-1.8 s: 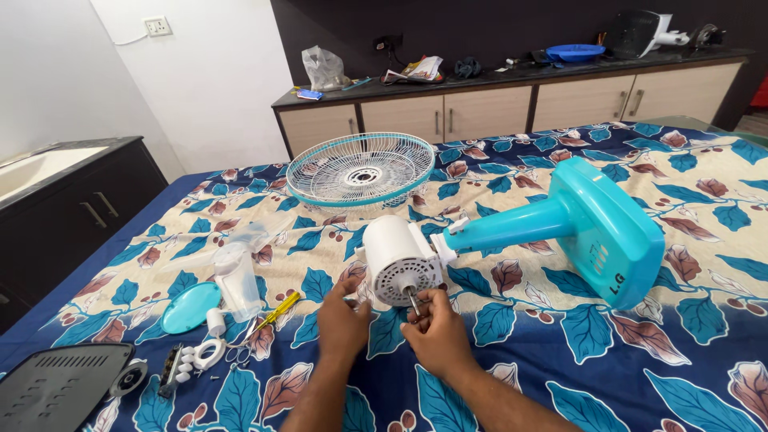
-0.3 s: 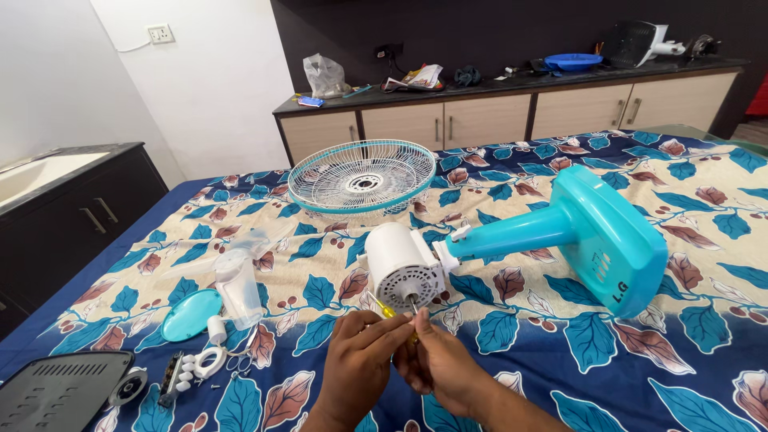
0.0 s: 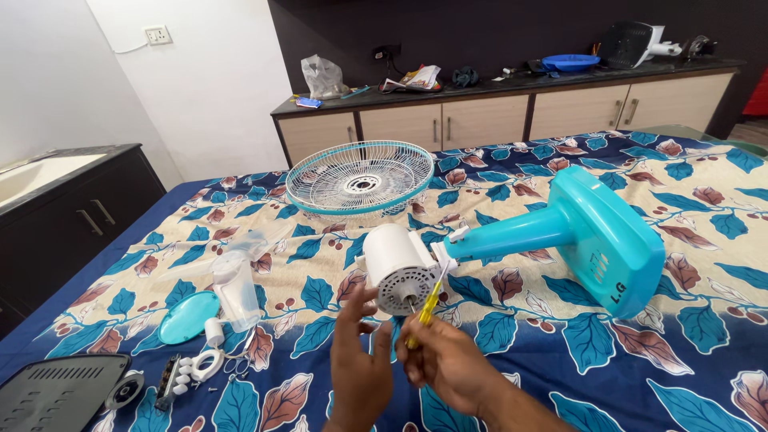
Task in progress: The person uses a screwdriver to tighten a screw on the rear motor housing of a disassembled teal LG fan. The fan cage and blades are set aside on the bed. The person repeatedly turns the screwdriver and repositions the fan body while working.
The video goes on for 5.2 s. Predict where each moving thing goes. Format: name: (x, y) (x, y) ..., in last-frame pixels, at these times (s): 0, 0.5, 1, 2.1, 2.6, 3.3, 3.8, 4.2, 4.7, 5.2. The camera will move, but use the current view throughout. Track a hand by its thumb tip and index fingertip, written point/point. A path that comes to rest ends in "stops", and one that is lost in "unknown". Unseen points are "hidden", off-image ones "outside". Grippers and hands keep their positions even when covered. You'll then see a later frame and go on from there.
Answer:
yellow-handled screwdriver: (427, 308) (423, 314) (399, 341) stops
left hand: (385, 324)/(360, 294) (348, 313)/(399, 365) (397, 322)/(401, 318) (399, 329)/(397, 317) (403, 325)/(394, 318) (405, 324)/(401, 320) (402, 326)/(400, 322) (403, 324)/(409, 328) (403, 320)/(407, 329) (406, 325)/(398, 323)
right hand: (419, 317)/(407, 332) (408, 340)/(398, 346) (393, 362)/(392, 363) (402, 352)/(402, 363) (405, 355)/(407, 357) (409, 352)/(406, 357) (403, 352)/(401, 356) (404, 343)/(394, 357) (404, 347)/(396, 357) (401, 354)/(400, 358)

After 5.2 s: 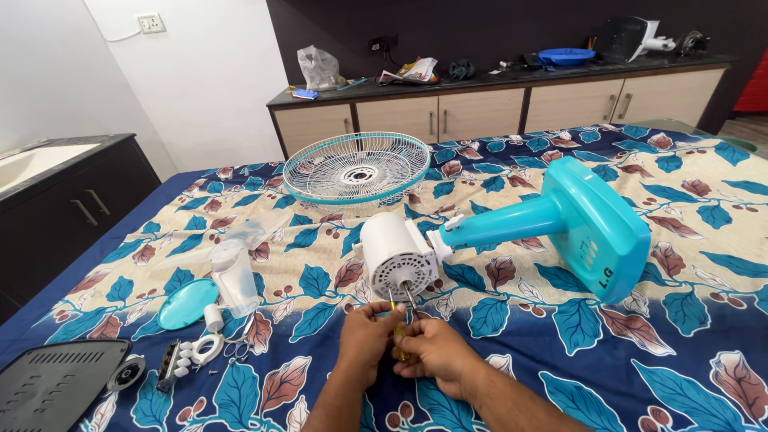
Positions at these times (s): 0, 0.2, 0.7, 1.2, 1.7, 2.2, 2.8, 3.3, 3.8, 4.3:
right hand: (398, 337)/(397, 341) (405, 332)/(397, 340) (406, 327)/(396, 335) (401, 331)/(396, 337) (394, 332)/(398, 337) (399, 329)/(397, 338) (396, 336)/(395, 338) (404, 323)/(394, 331) (402, 328)/(395, 336) (396, 331)/(399, 334)

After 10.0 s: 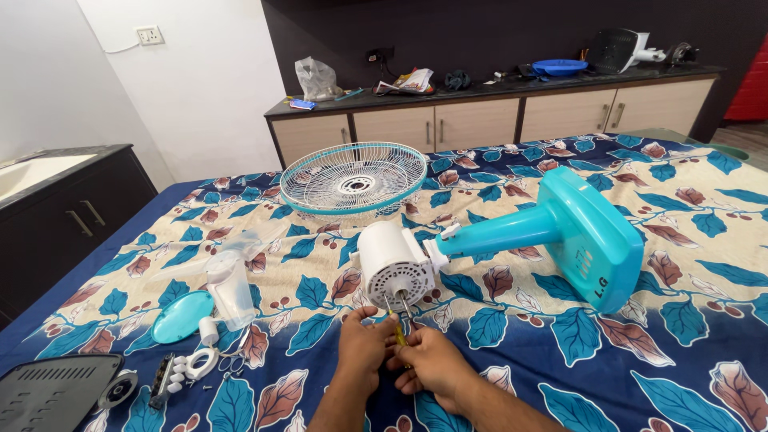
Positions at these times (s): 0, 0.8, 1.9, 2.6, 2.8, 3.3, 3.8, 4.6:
yellow-handled screwdriver: (397, 328) (397, 328) (395, 327) (394, 326) (394, 326) (394, 325) (441, 303) (438, 314)
left hand: (395, 316)/(376, 312) (397, 317)/(386, 308) (391, 318)/(375, 312) (393, 317)/(382, 311) (394, 321)/(381, 313) (385, 307)/(377, 315) (397, 319)/(385, 310) (408, 320)/(406, 315)
right hand: (397, 349)/(397, 350) (405, 332)/(392, 343) (395, 337)/(399, 346) (400, 335)/(390, 349) (394, 340)/(394, 346) (396, 342)/(394, 350) (440, 319)/(448, 306) (438, 325)/(445, 317)

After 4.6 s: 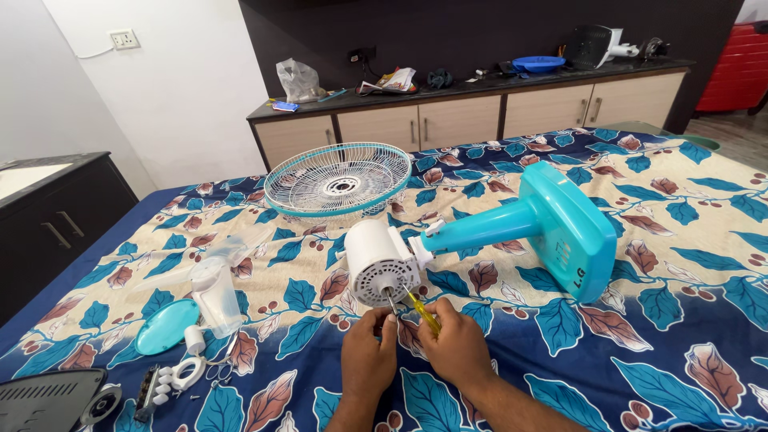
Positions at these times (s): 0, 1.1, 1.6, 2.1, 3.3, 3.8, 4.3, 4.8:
yellow-handled screwdriver: (421, 310) (419, 304) (424, 306) (422, 302) (399, 346) (340, 317) (267, 316) (277, 321)
left hand: (392, 317)/(390, 313) (400, 318)/(398, 313) (401, 319)/(398, 314) (403, 320)/(400, 314) (390, 317)/(397, 337) (329, 312)/(341, 310) (283, 337)/(269, 317) (291, 337)/(272, 320)
right hand: (422, 320)/(429, 312) (422, 311)/(428, 313) (422, 314)/(434, 311) (420, 307)/(431, 307) (393, 355)/(400, 337) (399, 339)/(416, 321) (396, 347)/(411, 340) (472, 295)/(486, 283)

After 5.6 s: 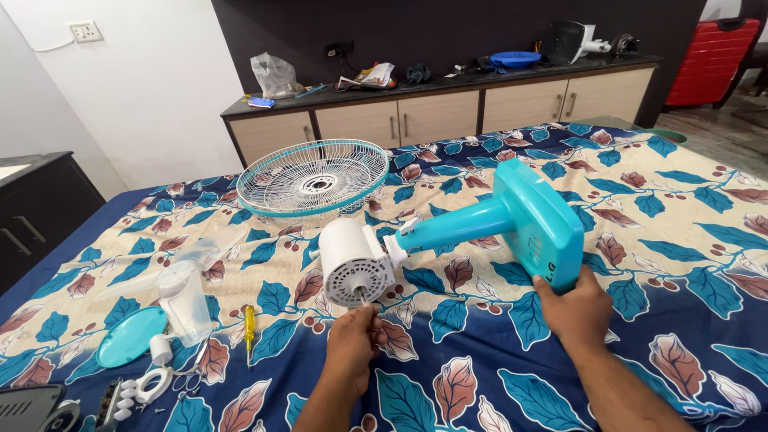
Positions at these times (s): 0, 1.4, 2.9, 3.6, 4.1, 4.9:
left hand: (366, 306)/(377, 312) (365, 336)/(368, 335) (297, 356)/(284, 347) (211, 380)/(185, 366) (160, 387)/(126, 375) (137, 419)/(116, 405)
right hand: (536, 282)/(562, 273) (544, 276)/(579, 259) (492, 331)/(494, 321) (395, 340)/(398, 315) (398, 339)/(406, 325) (401, 338)/(408, 327)

